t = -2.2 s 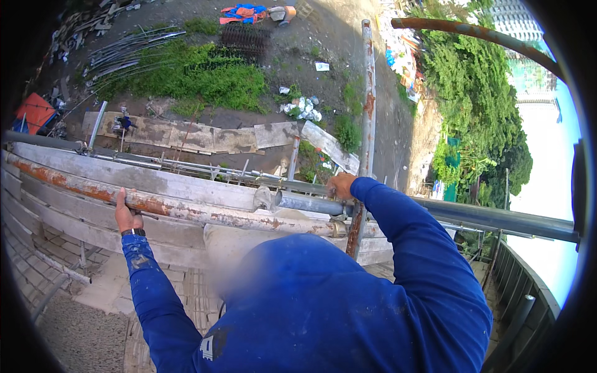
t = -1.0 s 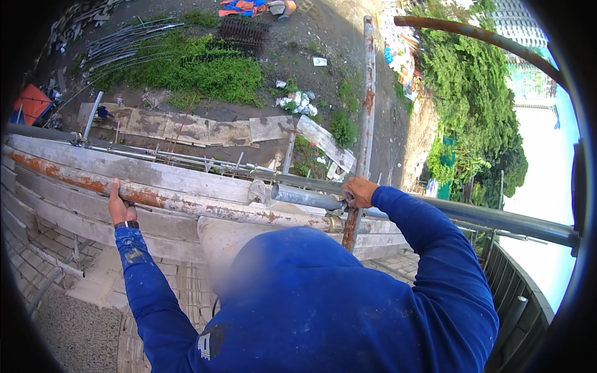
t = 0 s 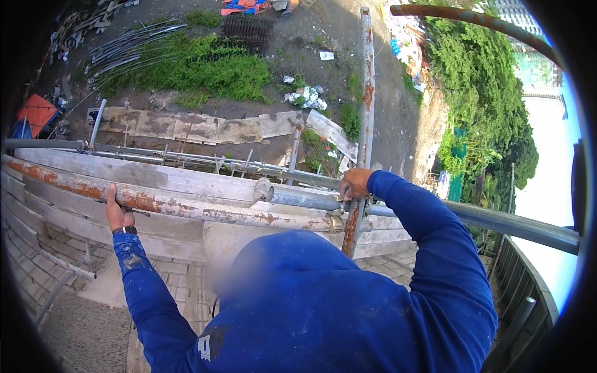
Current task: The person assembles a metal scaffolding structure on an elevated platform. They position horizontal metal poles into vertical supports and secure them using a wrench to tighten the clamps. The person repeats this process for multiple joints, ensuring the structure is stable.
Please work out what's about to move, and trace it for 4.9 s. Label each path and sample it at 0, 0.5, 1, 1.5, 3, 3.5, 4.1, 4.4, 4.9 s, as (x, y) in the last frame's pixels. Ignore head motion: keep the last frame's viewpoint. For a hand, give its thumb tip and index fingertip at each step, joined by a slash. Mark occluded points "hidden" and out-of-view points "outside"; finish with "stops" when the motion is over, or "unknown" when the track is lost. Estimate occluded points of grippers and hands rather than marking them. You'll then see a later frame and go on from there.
rusty scaffold pole with brass clamp: (134, 199) (135, 199) (137, 196) (136, 201) (107, 188) (76, 182) (70, 182) (63, 183) (111, 191)
steel scaffold ratchet wrench: (126, 208) (126, 209) (130, 208) (127, 211) (135, 207) (144, 208) (133, 211) (120, 207) (208, 205)
left hand: (110, 186)/(116, 182) (111, 186)/(117, 183) (113, 186)/(119, 183) (111, 189)/(117, 186) (121, 181)/(122, 181) (121, 183)/(126, 180) (120, 187)/(123, 177) (104, 197)/(121, 180) (108, 188)/(113, 185)
right hand: (348, 199)/(342, 194) (348, 199)/(346, 191) (350, 195)/(349, 187) (317, 182)/(327, 188) (211, 240)/(203, 233) (106, 200)/(109, 186) (106, 194)/(107, 186) (108, 187)/(112, 185) (217, 186)/(227, 180)

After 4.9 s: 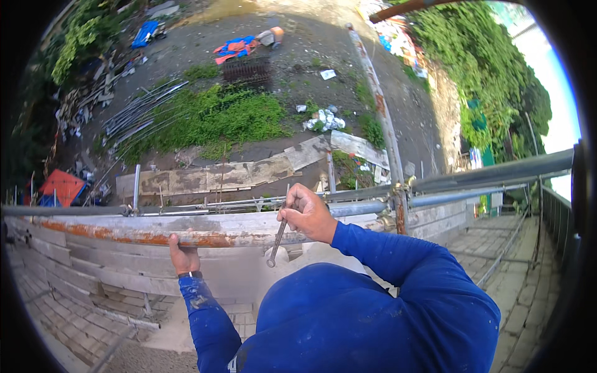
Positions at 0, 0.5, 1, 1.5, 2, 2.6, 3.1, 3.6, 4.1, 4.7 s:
rusty scaffold pole with brass clamp: (177, 239) (183, 233) (187, 231) (185, 231) (188, 232) (191, 237) (188, 238) (190, 245) (149, 234) (131, 232)
steel scaffold ratchet wrench: (281, 229) (340, 261) (390, 232) (405, 212) (373, 210) (331, 216) (324, 213) (331, 214) (341, 212) (215, 203)
left hand: (174, 236)/(177, 233) (165, 224)/(171, 222) (166, 221)/(171, 224) (166, 221)/(170, 222) (167, 222)/(174, 222) (171, 226)/(177, 228) (171, 229)/(177, 229) (169, 236)/(176, 233) (177, 229)/(179, 229) (197, 223)/(200, 222)
right hand: (285, 212)/(292, 205) (366, 262)/(357, 256) (391, 245)/(390, 240) (407, 224)/(409, 209) (378, 227)/(378, 214) (339, 226)/(335, 215) (337, 230)/(334, 221) (344, 227)/(338, 221) (346, 237)/(344, 229) (215, 214)/(223, 215)

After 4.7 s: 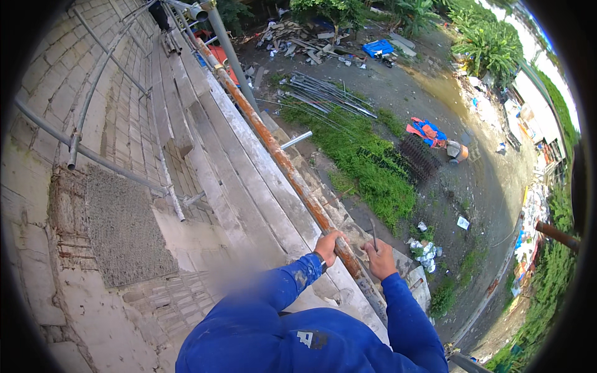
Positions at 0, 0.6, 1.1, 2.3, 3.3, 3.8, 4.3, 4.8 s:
rusty scaffold pole with brass clamp: (291, 174) (276, 150) (280, 151) (273, 118) (260, 109) (251, 99) (253, 103) (244, 89)
steel scaffold ratchet wrench: (375, 240) (315, 204) (315, 199) (334, 204) (342, 226) (284, 151) (264, 117) (264, 111)
left hand: (340, 232)/(342, 233) (346, 243)/(348, 242) (239, 260)/(239, 259) (206, 163)/(208, 164) (261, 112)/(265, 116) (262, 114)/(267, 121) (263, 120)/(270, 135) (258, 108)/(261, 126)
right hand: (367, 245)/(367, 251) (309, 217)/(324, 202) (313, 214)/(326, 201) (326, 219)/(341, 206) (337, 229)/(347, 223) (277, 144)/(276, 155) (260, 123)/(268, 111) (255, 116)/(266, 109)

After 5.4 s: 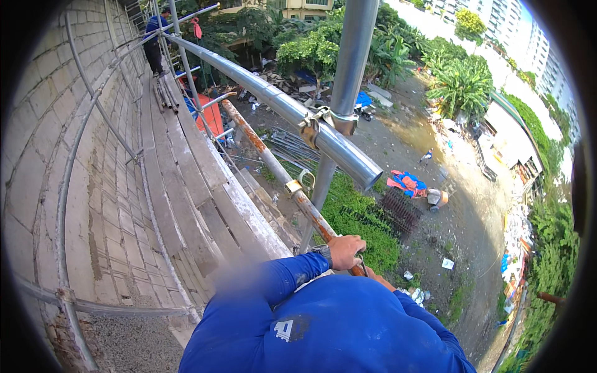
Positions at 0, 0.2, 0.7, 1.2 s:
steel scaffold ratchet wrench: (362, 264) (365, 263) (365, 264) (349, 259)
left hand: (359, 262)/(358, 253) (360, 270)/(364, 264) (362, 266)/(361, 264) (339, 253)/(337, 251)

